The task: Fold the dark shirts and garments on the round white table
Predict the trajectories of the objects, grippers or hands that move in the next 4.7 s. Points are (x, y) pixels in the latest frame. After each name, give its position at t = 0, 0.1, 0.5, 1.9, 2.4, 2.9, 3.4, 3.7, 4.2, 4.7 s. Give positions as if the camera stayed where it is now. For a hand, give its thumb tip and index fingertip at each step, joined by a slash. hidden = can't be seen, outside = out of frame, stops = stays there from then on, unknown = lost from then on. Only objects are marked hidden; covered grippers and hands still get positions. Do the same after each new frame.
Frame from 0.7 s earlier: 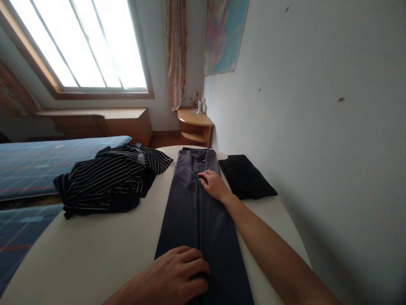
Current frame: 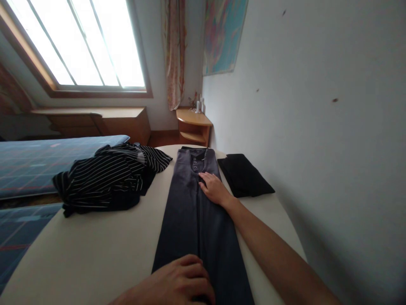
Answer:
gray-blue buttoned shirt: (199, 219) (198, 219) (199, 217) (199, 217) (199, 217) (199, 216) (199, 213) (197, 216) (198, 208) (197, 213)
right hand: (200, 184)/(198, 175) (199, 184)/(198, 175) (193, 188)/(198, 176) outside/(200, 264) outside outside/(205, 302) (210, 287)/(200, 278) (229, 299)/(220, 304) (217, 213)/(211, 212) (212, 218)/(208, 213)

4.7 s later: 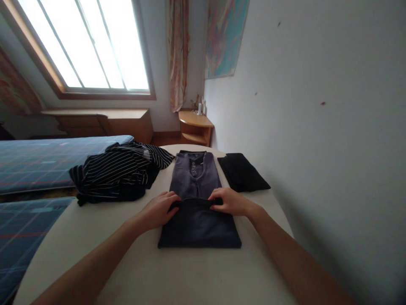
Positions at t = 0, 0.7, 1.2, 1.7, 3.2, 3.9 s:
gray-blue buttoned shirt: (198, 203) (196, 210) (198, 234) (199, 230) (198, 239) (199, 232)
left hand: (176, 208)/(181, 204) (176, 192)/(178, 191) (178, 217)/(175, 217) (178, 195)/(179, 193) (178, 208)/(177, 208) (174, 185)/(174, 181)
right hand: (211, 209)/(208, 204) (207, 191)/(205, 189) (213, 213)/(209, 211) (211, 191)/(209, 189) (216, 208)/(215, 208) (217, 182)/(215, 179)

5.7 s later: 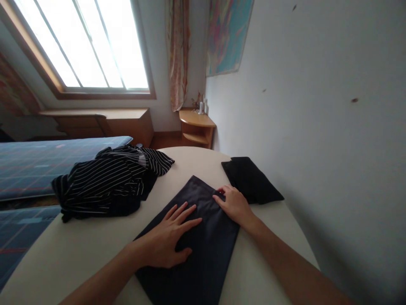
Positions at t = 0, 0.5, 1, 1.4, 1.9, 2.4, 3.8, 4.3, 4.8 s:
gray-blue buttoned shirt: (193, 237) (190, 234) (190, 237) (192, 235) (190, 236) (192, 236) (181, 245) (181, 240) (182, 245)
left hand: (185, 251)/(203, 221) (200, 247)/(207, 219) (206, 257)/(208, 220) (193, 226)/(196, 206) (209, 258)/(206, 219) (202, 237)/(200, 209) (147, 188)/(159, 194) (161, 199)/(162, 195) (162, 201)/(165, 195)
right hand: (215, 195)/(217, 194) (219, 193)/(221, 192) (217, 193)/(223, 192) (221, 197)/(226, 197) (221, 197)/(226, 196) (225, 193)/(227, 193) (155, 228)/(154, 222) (137, 303)/(148, 244) (215, 275)/(202, 254)

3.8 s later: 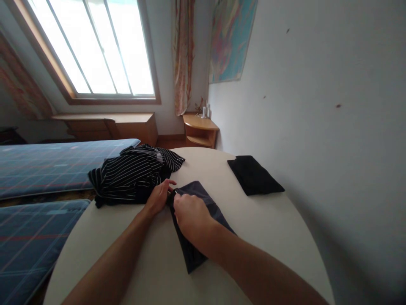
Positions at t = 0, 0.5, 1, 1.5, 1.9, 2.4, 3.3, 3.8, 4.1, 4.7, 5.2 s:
gray-blue buttoned shirt: (200, 224) (200, 221) (201, 224) (198, 212) (198, 212) (199, 211) (210, 228) (220, 227) (221, 224) (224, 218) (244, 189)
left hand: (169, 179)/(177, 186) (179, 189)/(180, 187) (179, 191)/(181, 187) (174, 188)/(174, 184) (176, 183)/(174, 181) (180, 184)/(180, 178) (204, 206)/(208, 192) (217, 224)/(215, 201) (218, 219)/(216, 198) (214, 210)/(216, 192) (205, 207)/(205, 194)
right hand: (181, 207)/(178, 204) (172, 262)/(174, 221) (231, 245)/(219, 229) (227, 217)/(222, 215) (232, 218)/(225, 219) (225, 236)/(208, 219) (212, 231)/(207, 205) (224, 206)/(221, 200) (224, 200)/(229, 201) (227, 197)/(231, 197) (244, 172)/(237, 169)

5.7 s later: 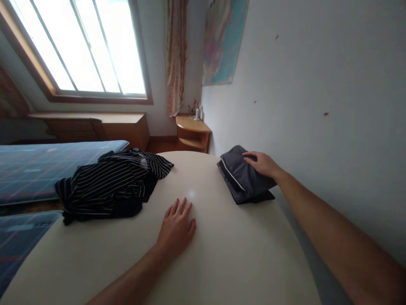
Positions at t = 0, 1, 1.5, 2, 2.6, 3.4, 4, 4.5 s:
black shirt with white stripes: (111, 179) (111, 179) (111, 179) (111, 179) (125, 178) (170, 214) (191, 228) (174, 224)
left hand: (191, 220)/(192, 204) (186, 216)/(192, 205) (182, 215)/(188, 199) (171, 201)/(175, 187) (136, 178)/(138, 176) (182, 223)/(187, 203) (175, 279)/(191, 240) (172, 201)/(173, 198)
right hand: (245, 160)/(242, 157) (239, 174)/(239, 169) (199, 222)/(194, 202) (200, 221)/(195, 202) (201, 221)/(196, 202) (205, 218)/(200, 203) (216, 191)/(215, 191) (200, 242)/(191, 219)

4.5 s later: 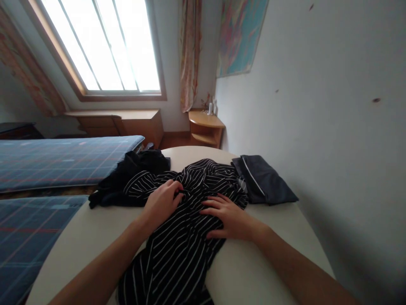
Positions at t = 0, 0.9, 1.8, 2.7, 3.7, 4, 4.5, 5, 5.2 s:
black shirt with white stripes: (184, 217) (193, 193) (199, 190) (196, 219) (202, 253) (206, 246) (205, 256) (204, 246) (204, 246)
left hand: (182, 195)/(184, 192) (191, 209)/(188, 207) (194, 207)/(193, 189) (188, 198)/(186, 187) (190, 206)/(198, 198) (187, 236)/(198, 195) (188, 231)/(184, 232) (189, 217)/(184, 189) (183, 232)/(190, 197)
right hand: (209, 238)/(201, 214) (203, 246)/(207, 239) (214, 206)/(215, 185) (223, 205)/(219, 185) (223, 212)/(216, 196) (233, 180)/(229, 177) (227, 214)/(218, 202) (227, 196)/(225, 183) (225, 213)/(229, 210)

